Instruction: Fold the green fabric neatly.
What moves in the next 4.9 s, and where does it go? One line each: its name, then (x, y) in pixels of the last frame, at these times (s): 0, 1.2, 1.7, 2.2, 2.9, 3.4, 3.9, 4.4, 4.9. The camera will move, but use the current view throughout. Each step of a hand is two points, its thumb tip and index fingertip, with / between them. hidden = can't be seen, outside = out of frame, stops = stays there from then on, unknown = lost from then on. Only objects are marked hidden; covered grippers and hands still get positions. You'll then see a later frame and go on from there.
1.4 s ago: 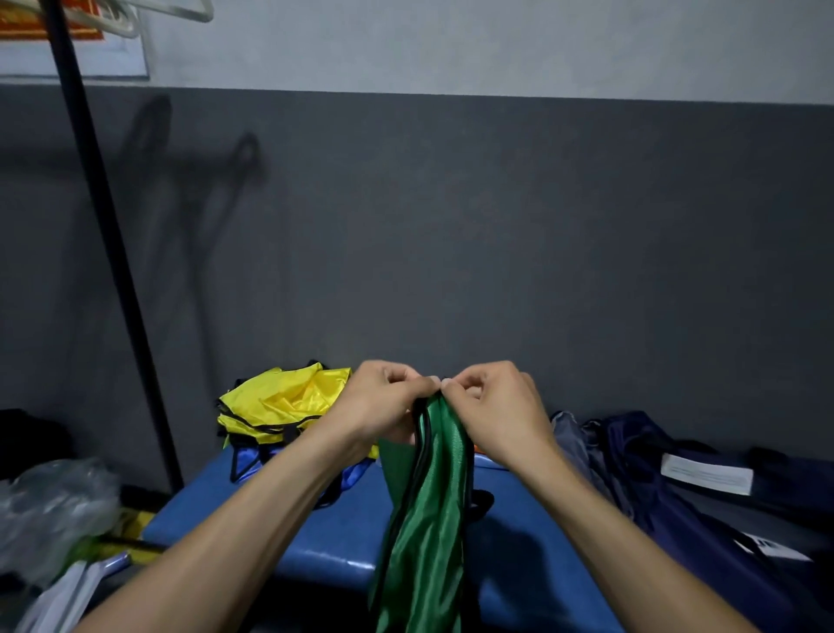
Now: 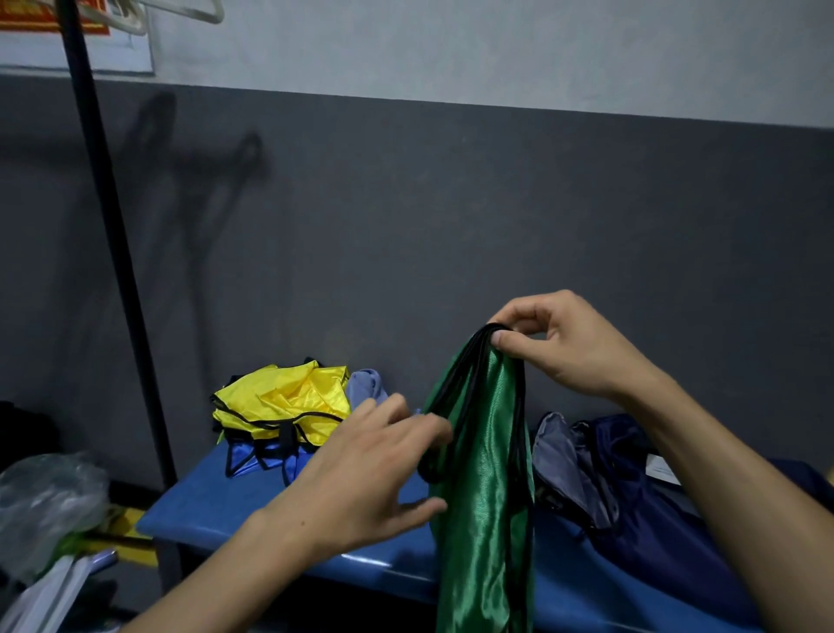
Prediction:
green satin vest with black trim: (482, 502) (470, 502) (475, 500) (475, 510) (465, 507) (439, 483) (499, 521) (564, 536) (489, 403)
left hand: (452, 515)/(447, 450) (414, 420)/(400, 429) (395, 399)/(398, 403) (412, 417)/(409, 428) (441, 381)/(440, 392) (445, 260)/(435, 253) (468, 269)/(455, 251) (586, 334)/(527, 359) (376, 327)/(377, 344)
right hand: (493, 336)/(488, 341) (494, 348)/(486, 352) (499, 366)/(495, 371) (511, 373)/(505, 383) (513, 373)/(494, 387) (543, 317)/(536, 337) (585, 292)/(579, 309) (672, 380)/(666, 387) (431, 295)/(432, 304)

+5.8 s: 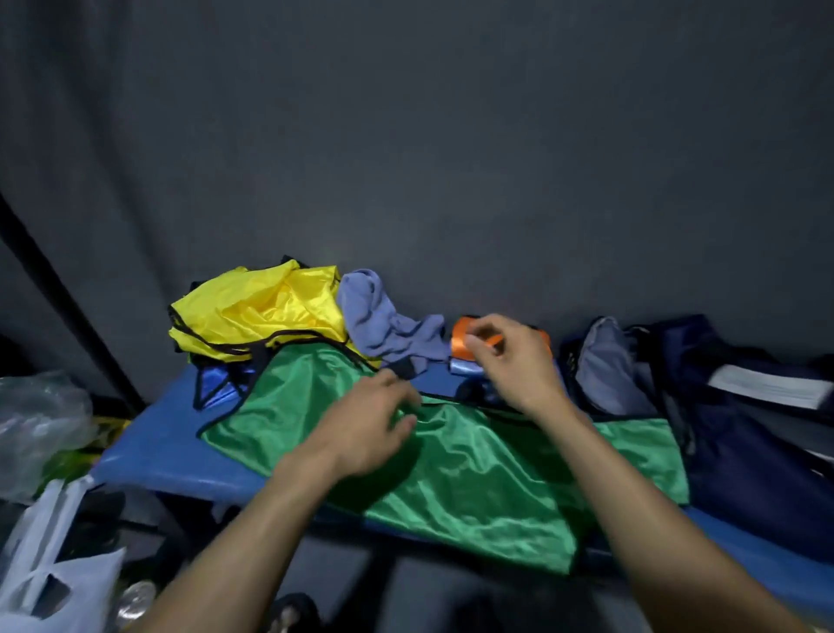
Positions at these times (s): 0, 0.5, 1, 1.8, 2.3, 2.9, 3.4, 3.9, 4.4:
green satin vest with black trim: (443, 463) (409, 446) (437, 444) (414, 447) (419, 440) (411, 441) (415, 440) (399, 443) (449, 451)
left hand: (413, 415)/(414, 404) (507, 462)/(503, 413) (561, 432)/(556, 384) (583, 405)/(569, 418) (584, 393)/(579, 385) (563, 376)/(569, 391) (576, 369)/(584, 381) (573, 409)/(570, 407) (649, 374)/(657, 368)
right hand: (468, 343)/(467, 339) (644, 437)/(679, 459) (641, 419)/(651, 423) (645, 458)/(648, 465) (611, 449)/(598, 414) (610, 436)/(624, 452) (606, 429)/(617, 439) (629, 416)/(624, 422) (684, 398)/(663, 385)

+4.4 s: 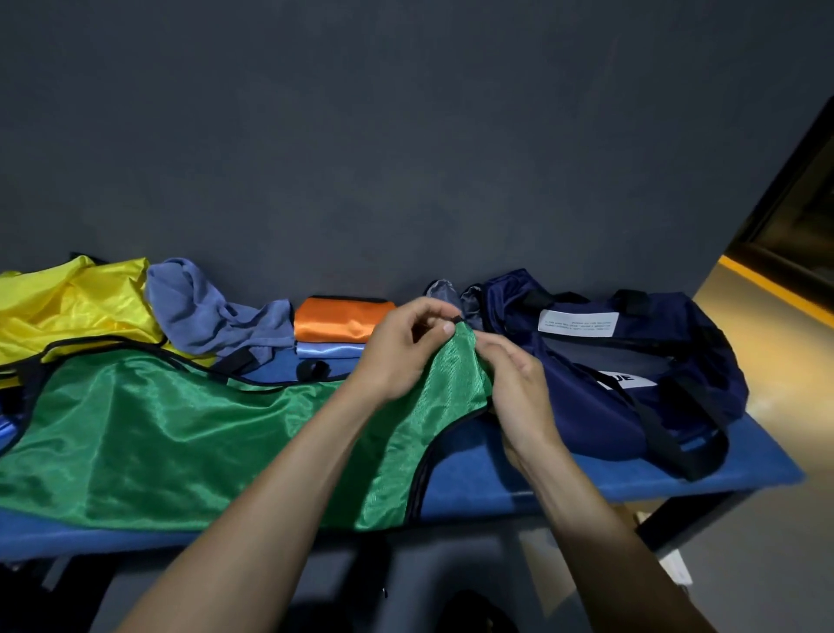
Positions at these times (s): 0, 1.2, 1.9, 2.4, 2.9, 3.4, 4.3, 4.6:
green satin vest with black trim: (248, 437) (294, 469) (283, 453) (327, 459) (318, 468) (267, 459) (282, 455) (285, 457)
left hand: (450, 325)/(456, 318) (321, 424)/(321, 402) (236, 393)/(241, 370) (457, 483)/(460, 423) (313, 439)/(317, 394) (172, 341)/(215, 364) (195, 367)/(196, 383) (193, 369)/(196, 392)
right hand: (476, 342)/(459, 333) (510, 352)/(520, 361) (505, 346)/(513, 362) (528, 312)/(532, 332) (439, 290)/(443, 313) (217, 332)/(223, 340) (371, 385)/(376, 384) (375, 392)/(378, 385)

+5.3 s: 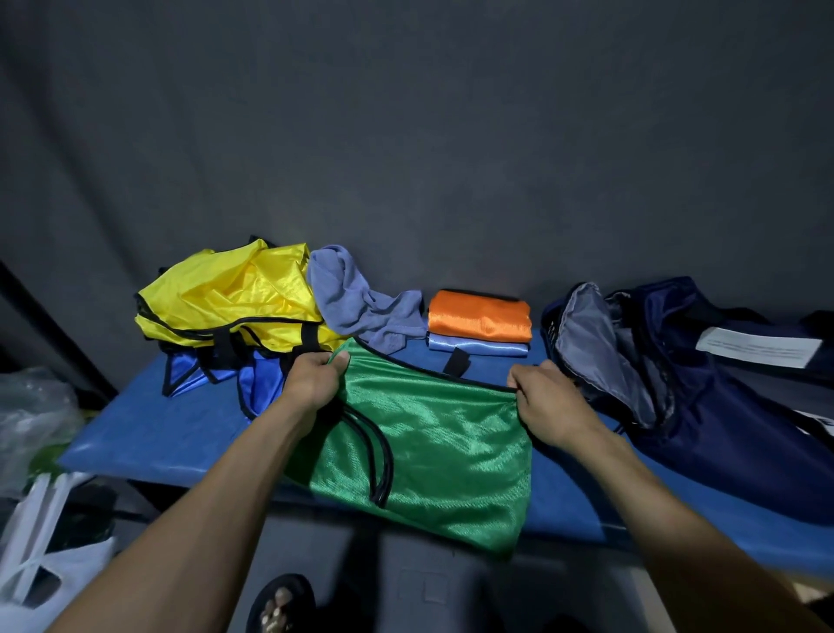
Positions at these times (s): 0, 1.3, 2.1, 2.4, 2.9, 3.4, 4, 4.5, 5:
green satin vest with black trim: (420, 446) (405, 440) (401, 441) (403, 440) (440, 441) (441, 450) (445, 442) (446, 449) (397, 455)
left hand: (347, 351)/(341, 371) (464, 446)/(464, 407) (427, 498)/(448, 427) (427, 476)/(444, 421) (452, 450)/(441, 396) (451, 436)/(435, 384) (491, 444)/(467, 387) (432, 383)/(439, 389) (367, 375)/(363, 393)
right hand: (530, 390)/(522, 401) (524, 393)/(512, 390) (516, 394)/(503, 387) (525, 374)/(513, 374) (521, 376)/(548, 367) (515, 409)/(544, 422) (530, 426)/(520, 407) (487, 379)/(482, 364) (348, 418)/(366, 365)

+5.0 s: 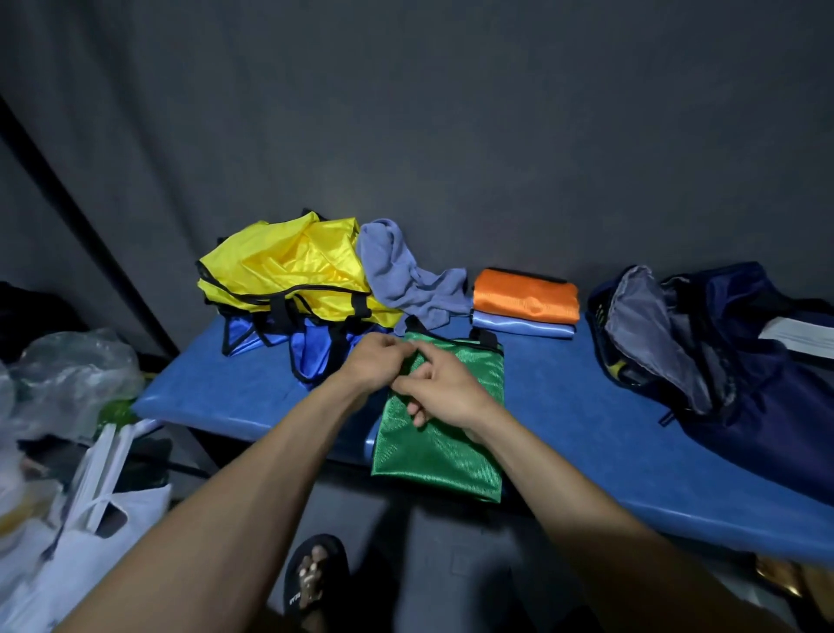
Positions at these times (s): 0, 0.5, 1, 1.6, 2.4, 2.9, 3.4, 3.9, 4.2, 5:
green satin vest with black trim: (440, 424) (440, 413) (449, 419) (445, 418) (445, 419) (446, 420) (452, 416) (442, 410) (447, 398) (443, 396)
left hand: (414, 346)/(408, 364) (419, 344)/(403, 328) (463, 393)/(461, 350) (462, 393)/(465, 345) (461, 398)/(462, 351) (462, 387)/(462, 340) (478, 374)/(465, 329) (456, 388)/(462, 347) (438, 452)/(438, 420) (403, 463)/(427, 421)
right hand: (397, 384)/(413, 336) (464, 407)/(467, 380) (471, 339)/(503, 354) (472, 351)/(494, 342) (508, 359)/(501, 354) (519, 351)/(504, 355) (489, 332)/(502, 352) (468, 353)/(491, 355) (445, 481)/(465, 444) (479, 460)/(472, 451)

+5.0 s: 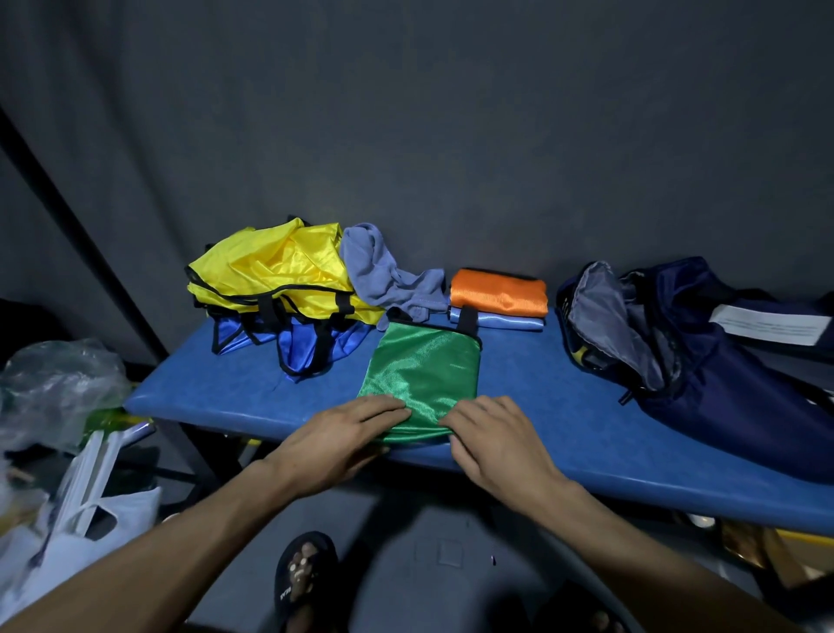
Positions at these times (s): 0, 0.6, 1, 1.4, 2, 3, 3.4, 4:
green satin vest with black trim: (421, 381) (482, 351) (456, 378) (458, 371) stops
left hand: (385, 444)/(407, 405) (446, 277)/(449, 256) (425, 336)/(414, 332) (431, 323)/(421, 321) (442, 374)/(409, 376) (440, 366)/(433, 353) (470, 408)/(488, 405) (476, 419)/(489, 417)
right hand: (454, 437)/(449, 431) (545, 261)/(542, 256) (484, 377)/(503, 337) (487, 420)/(503, 403) (483, 423)/(475, 397) (486, 415)/(483, 408) (514, 486)/(497, 447) (485, 406)/(502, 396)

